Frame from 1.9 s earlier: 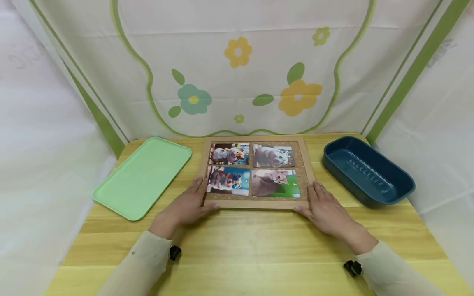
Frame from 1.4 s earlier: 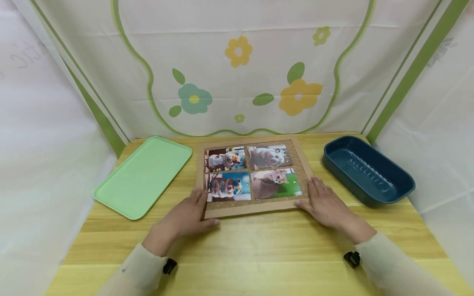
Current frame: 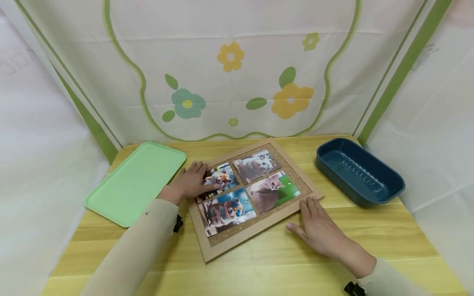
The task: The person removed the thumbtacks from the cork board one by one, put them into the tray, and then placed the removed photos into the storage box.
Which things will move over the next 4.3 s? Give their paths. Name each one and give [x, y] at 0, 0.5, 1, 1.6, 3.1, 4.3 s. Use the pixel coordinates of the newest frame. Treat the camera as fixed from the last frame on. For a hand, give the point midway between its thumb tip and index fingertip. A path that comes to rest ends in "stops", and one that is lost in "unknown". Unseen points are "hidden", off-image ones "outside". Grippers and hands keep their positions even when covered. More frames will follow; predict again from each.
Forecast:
left hand: [212, 175] [208, 175] [202, 187] [194, 211] [218, 181] [213, 191]
right hand: [296, 213] [295, 210] [294, 198] [288, 179] [280, 208] [286, 184]

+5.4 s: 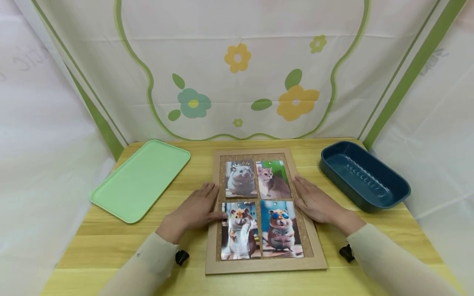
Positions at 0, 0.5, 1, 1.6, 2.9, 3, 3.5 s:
dark blue storage box: [364, 177] [364, 177] [364, 177] [364, 184] [358, 187] stops
left hand: [222, 201] [234, 197] [231, 201] [231, 201] [221, 192] [213, 187] [165, 173]
right hand: [296, 189] [308, 191] [342, 183] [334, 191] [302, 189] [298, 189] [269, 198]

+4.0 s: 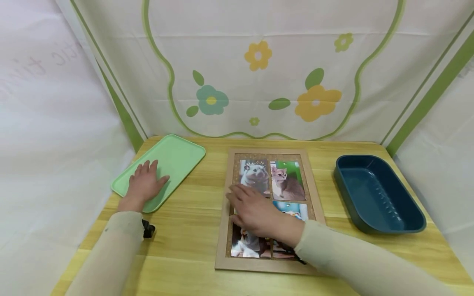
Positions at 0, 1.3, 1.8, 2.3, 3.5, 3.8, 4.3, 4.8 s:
light green tray: [159, 171] [173, 184] [179, 194] [176, 200] stops
left hand: [160, 169] [175, 202] [180, 209] [181, 202] [201, 191] [222, 179] [244, 171] [250, 160]
right hand: [229, 206] [208, 208] [201, 224] [198, 236] [231, 209] [255, 198] [267, 195] [266, 198]

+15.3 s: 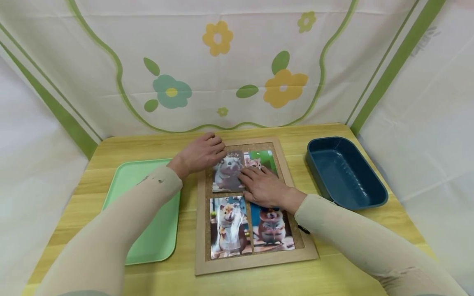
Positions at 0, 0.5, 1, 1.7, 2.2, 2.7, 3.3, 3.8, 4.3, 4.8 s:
small metal thumbtack: [224, 154] [216, 157] [199, 160] [171, 178] [154, 185] [145, 190] [152, 189] stops
left hand: [220, 152] [211, 158] [192, 161] [163, 178] [147, 186] [137, 191] [146, 185] [179, 183] [209, 180] [217, 182]

